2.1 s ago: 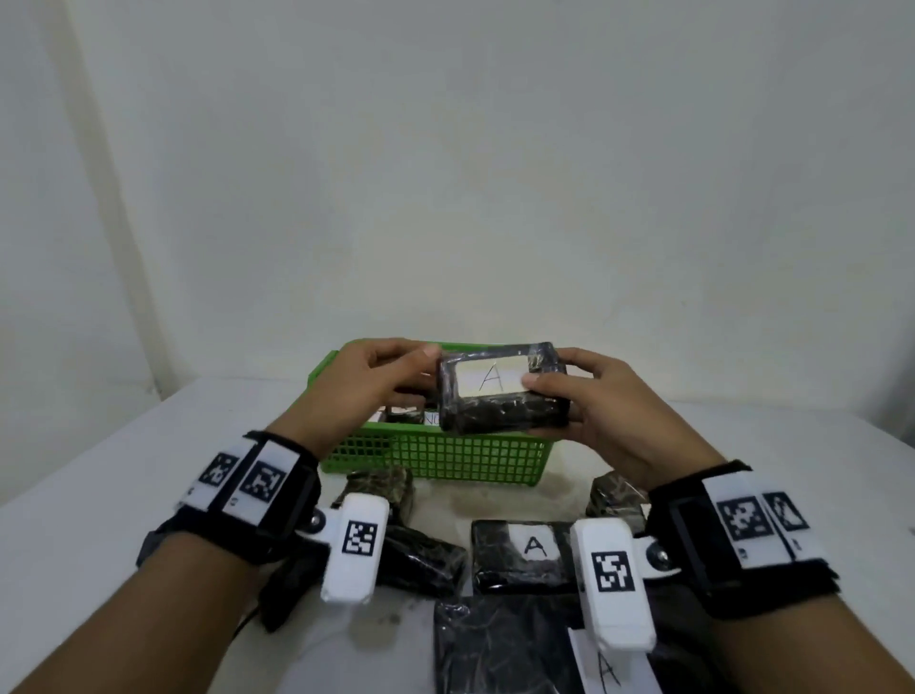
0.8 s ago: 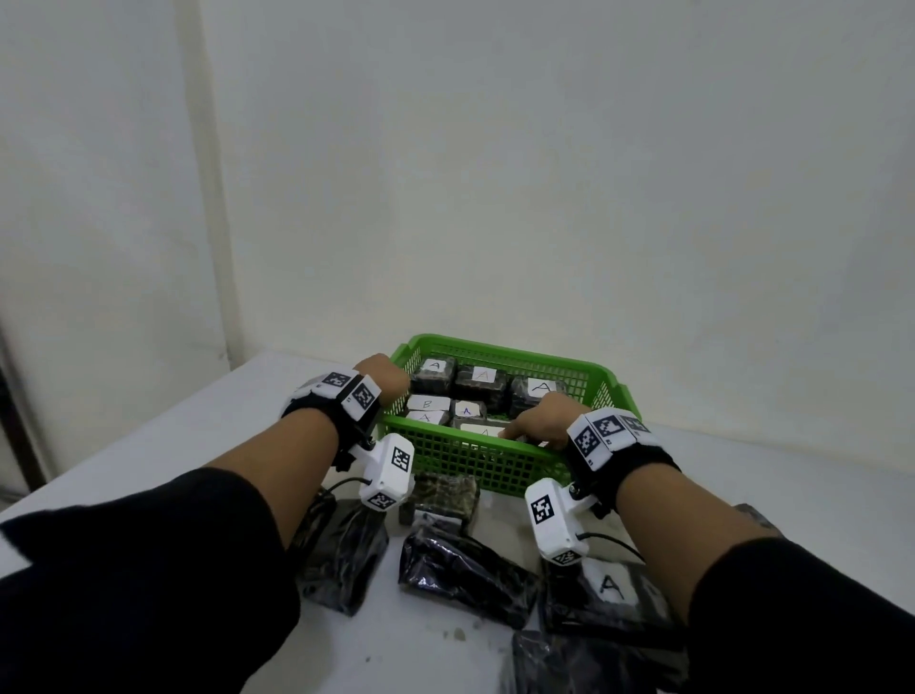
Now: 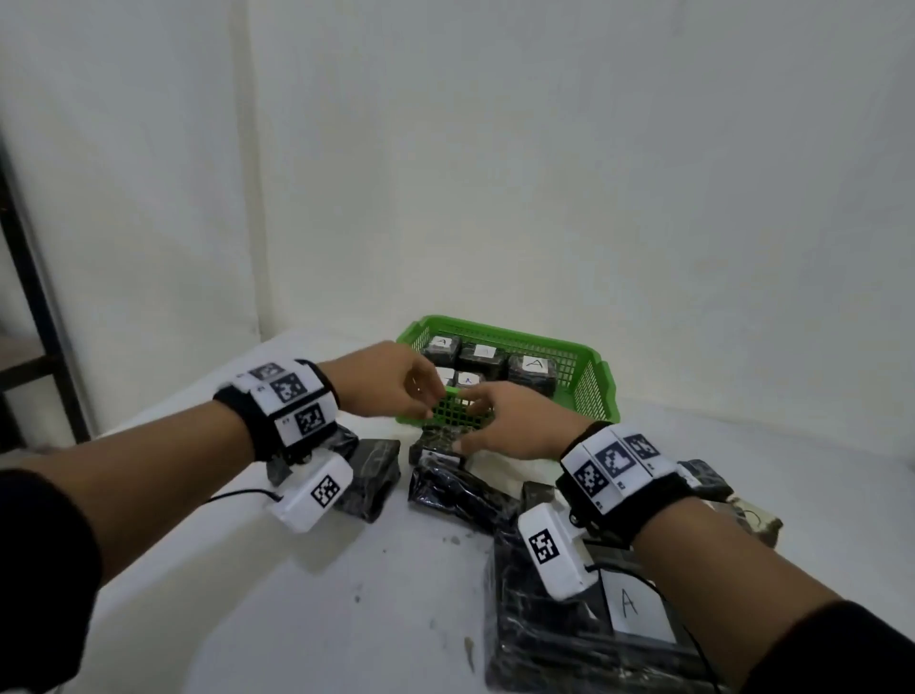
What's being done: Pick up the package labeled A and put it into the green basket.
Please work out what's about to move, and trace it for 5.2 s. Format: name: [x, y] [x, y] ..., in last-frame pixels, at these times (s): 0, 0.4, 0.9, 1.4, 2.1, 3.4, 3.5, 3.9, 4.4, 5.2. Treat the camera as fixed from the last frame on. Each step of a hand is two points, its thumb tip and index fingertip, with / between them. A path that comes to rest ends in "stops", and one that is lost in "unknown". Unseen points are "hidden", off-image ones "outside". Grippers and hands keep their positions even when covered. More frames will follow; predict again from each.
small mottled package labeled A: [435, 448] [456, 436] [449, 430] [526, 384] [554, 407] [565, 416] [554, 421] [550, 421] [545, 410] [546, 415]
left hand: [431, 414]/[443, 395] [426, 446]/[428, 431] [441, 422]/[439, 394] [515, 380]/[517, 376] [544, 406]/[546, 399] [559, 429]/[549, 384] [541, 424]/[543, 389] [540, 417]/[538, 386] [531, 436]/[535, 389] [540, 415]/[539, 389]
right hand: [452, 445]/[456, 391] [468, 447]/[480, 435] [463, 436]/[466, 423] [540, 384]/[545, 375] [570, 412]/[580, 391] [575, 418]/[580, 395] [570, 423]/[574, 399] [565, 430]/[572, 400] [566, 439]/[567, 400] [559, 433]/[565, 402]

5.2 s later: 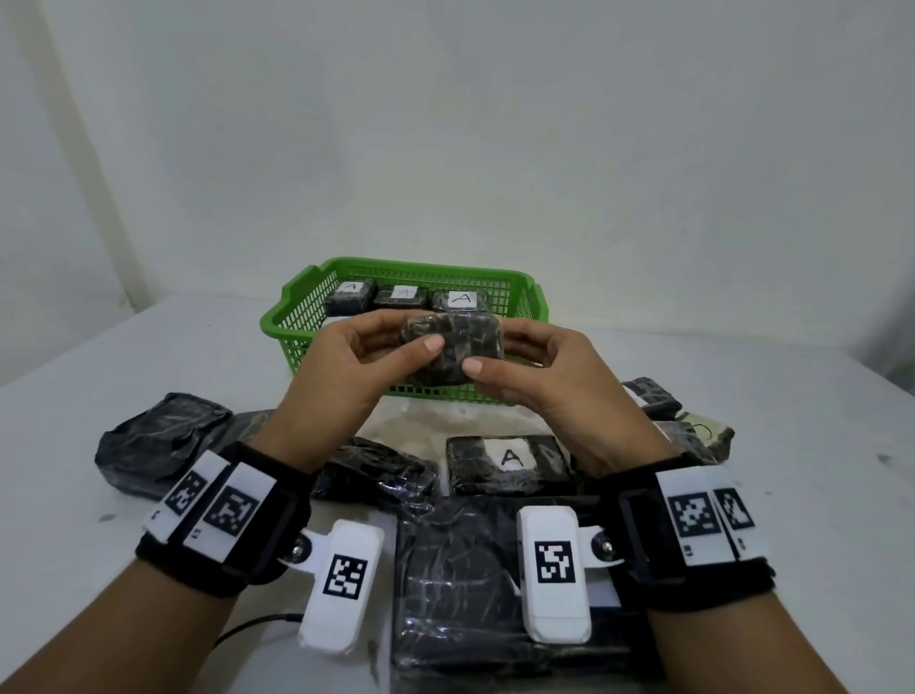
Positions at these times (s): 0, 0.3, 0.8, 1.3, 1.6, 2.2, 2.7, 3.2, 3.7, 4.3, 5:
small mottled package labeled A: [453, 348] [459, 337] [452, 342] [457, 362] [447, 330] [455, 328] [460, 357] [453, 351] [460, 349] [470, 339] [444, 344]
left hand: [434, 347]/[437, 316] [439, 365]/[440, 328] [434, 380]/[437, 316] [438, 362]/[446, 321] [438, 371]/[425, 310] [441, 350]/[442, 313] [462, 363]/[457, 332] [451, 368]/[444, 318] [447, 378]/[444, 293] [459, 377]/[445, 297] [430, 368]/[436, 296]
right hand: [465, 368]/[476, 328] [471, 357]/[479, 317] [476, 348]/[479, 318] [472, 375]/[485, 317] [491, 327]/[483, 326] [473, 354]/[470, 330] [474, 359]/[476, 333] [458, 367]/[471, 320] [472, 363]/[472, 334] [469, 355]/[473, 320] [456, 388]/[461, 324]

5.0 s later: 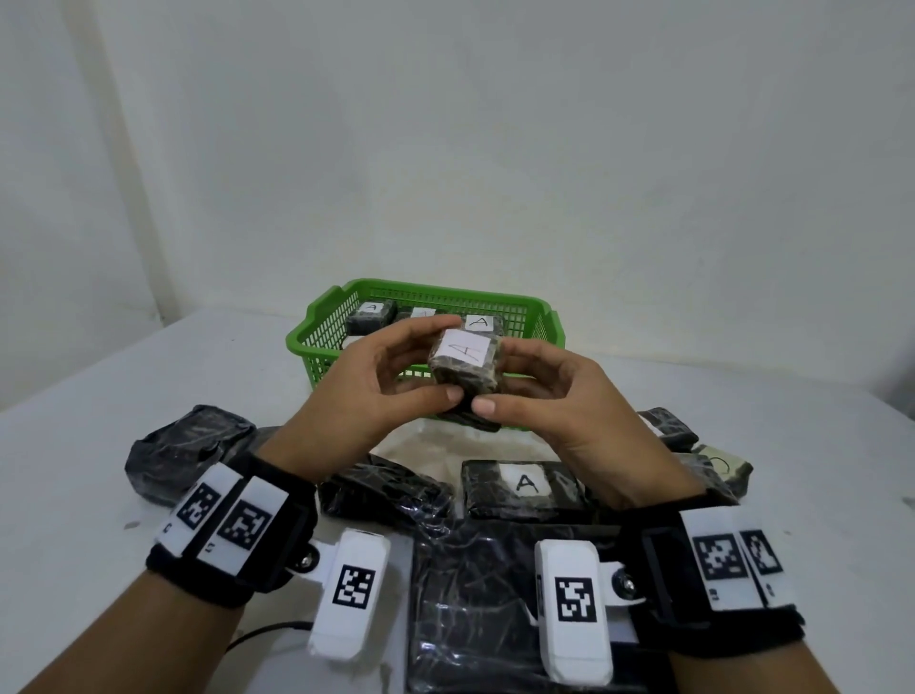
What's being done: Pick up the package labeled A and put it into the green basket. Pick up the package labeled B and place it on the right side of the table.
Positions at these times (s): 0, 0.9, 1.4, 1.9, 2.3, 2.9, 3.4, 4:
small mottled package labeled A: [466, 369] [495, 311] [461, 321] [450, 343] [437, 343] stops
left hand: [452, 392]/[460, 322] [410, 281]/[419, 268] [333, 304]/[326, 321] [325, 315]/[330, 318] [322, 317]/[333, 320] [308, 282]/[299, 261] [228, 419]/[216, 362] [175, 470]/[192, 422]
right hand: [477, 413]/[483, 350] [503, 304]/[501, 309] [468, 320]/[478, 325] [455, 341]/[470, 340] [446, 343]/[457, 339] [401, 290]/[444, 262] [242, 431]/[268, 352] [200, 456]/[221, 401]

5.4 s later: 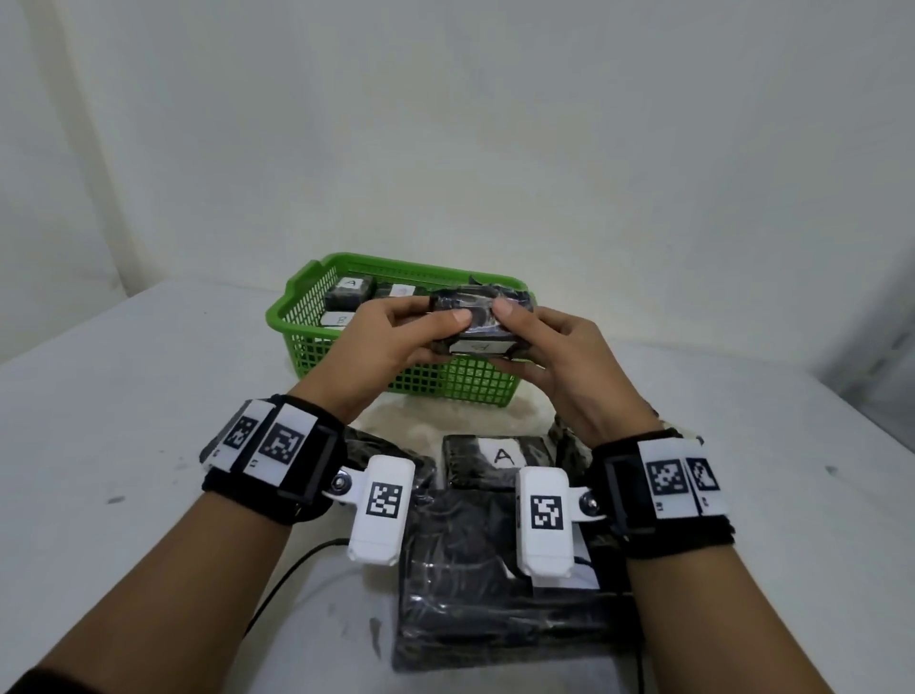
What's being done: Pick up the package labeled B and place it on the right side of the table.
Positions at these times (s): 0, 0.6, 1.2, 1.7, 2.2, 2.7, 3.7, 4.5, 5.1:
square black package labeled B: [482, 321] [477, 338] [474, 337] [481, 358] [478, 356] [479, 348] [479, 362] [481, 330] [475, 351]
left hand: [467, 318]/[463, 319] [471, 353]/[456, 306] [463, 382]/[448, 297] [463, 353]/[459, 316] [461, 365]/[459, 322] [473, 365]/[469, 322] [464, 347]/[465, 317] [457, 361]/[444, 318] [458, 339]/[461, 334]
right hand: [497, 306]/[493, 318] [486, 340]/[491, 317] [489, 352]/[485, 331] [496, 346]/[497, 336] [487, 347]/[499, 316] [481, 361]/[490, 328] [484, 366]/[492, 334] [520, 321]/[489, 335] [493, 345]/[495, 328]

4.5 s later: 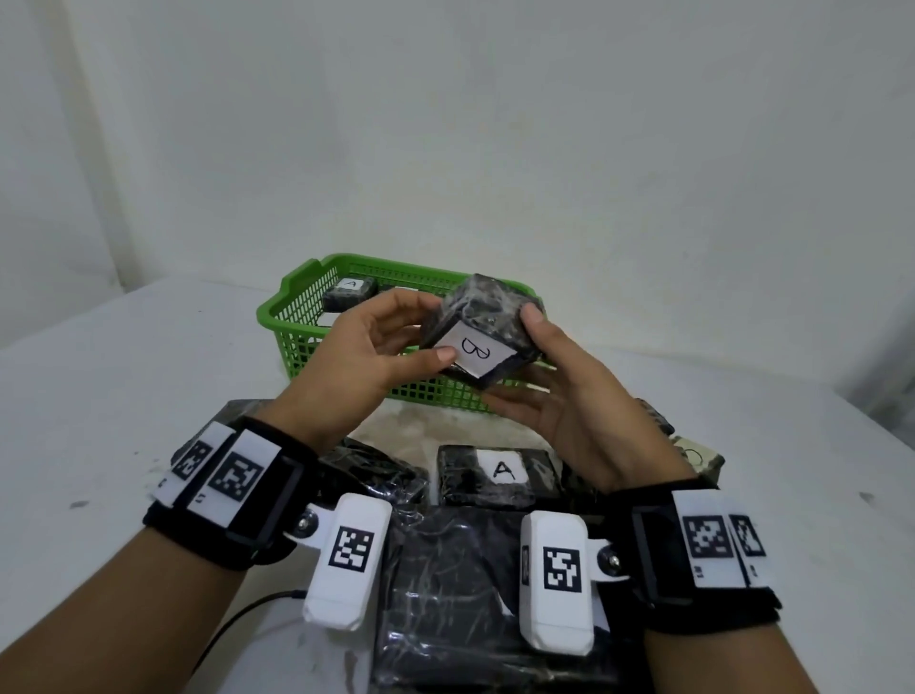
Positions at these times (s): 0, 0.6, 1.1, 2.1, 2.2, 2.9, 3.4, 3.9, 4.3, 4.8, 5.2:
square black package labeled B: [482, 331] [475, 353] [474, 337] [477, 354] [475, 338] [477, 331] [436, 299] [386, 273] [333, 301] stops
left hand: [453, 362]/[441, 316] [455, 337]/[459, 333] [464, 371]/[441, 303] [455, 355]/[452, 306] [461, 357]/[447, 296] [469, 369]/[437, 290] [406, 289]/[405, 270] [308, 271]/[279, 255] [301, 270]/[310, 292] [300, 272]/[312, 291] [303, 270]/[298, 296]
right hand: [523, 320]/[490, 336] [492, 343]/[497, 330] [487, 361]/[500, 322] [477, 366]/[483, 333] [478, 368]/[489, 325] [509, 339]/[490, 336] [460, 294]/[456, 303] [399, 263]/[408, 278] [349, 294]/[359, 299] [332, 302]/[359, 312] [354, 273]/[366, 283]

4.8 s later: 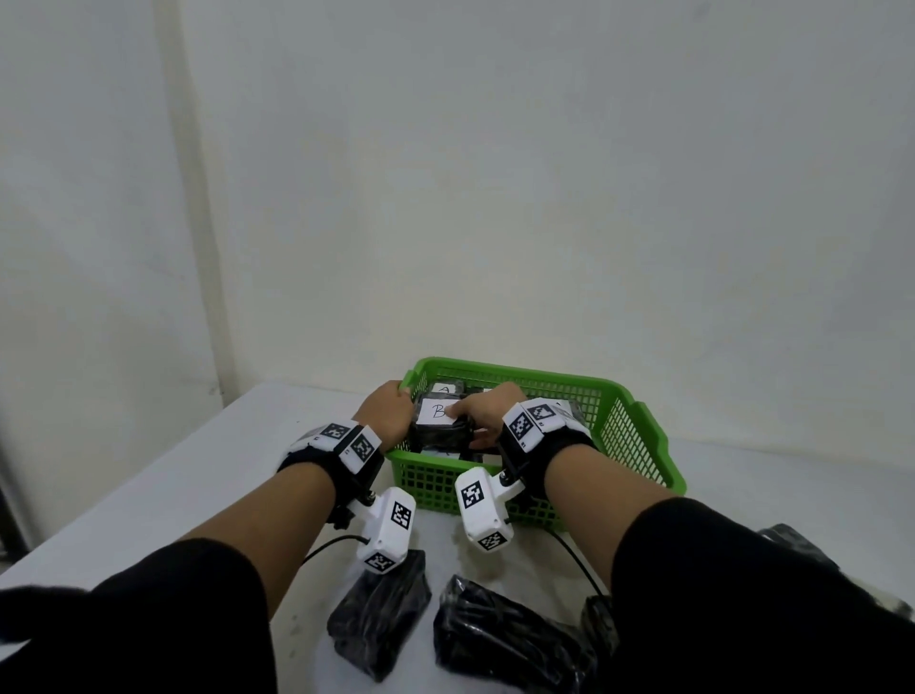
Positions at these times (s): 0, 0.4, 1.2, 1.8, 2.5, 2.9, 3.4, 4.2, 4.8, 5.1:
larger rectangular black package labeled B: hidden hidden hidden [838, 637] [828, 643] [836, 530] [677, 474] [617, 512] [624, 506] [630, 523]
left hand: [401, 386]/[410, 402] [408, 386]/[400, 409] [544, 560]/[526, 491] [798, 641]/[751, 561] [810, 688]/[766, 582] [808, 521]/[770, 458] [670, 472]/[634, 439] [602, 522]/[569, 457] [605, 581]/[568, 453] [613, 520]/[572, 477]
right hand: [437, 418]/[460, 424] [465, 393]/[476, 402] [600, 527]/[610, 449] [887, 670]/[801, 560] outside/[802, 588] [866, 561]/[848, 471] [685, 478]/[685, 423] [642, 562]/[631, 463] [675, 529]/[631, 485] [672, 543]/[643, 481]

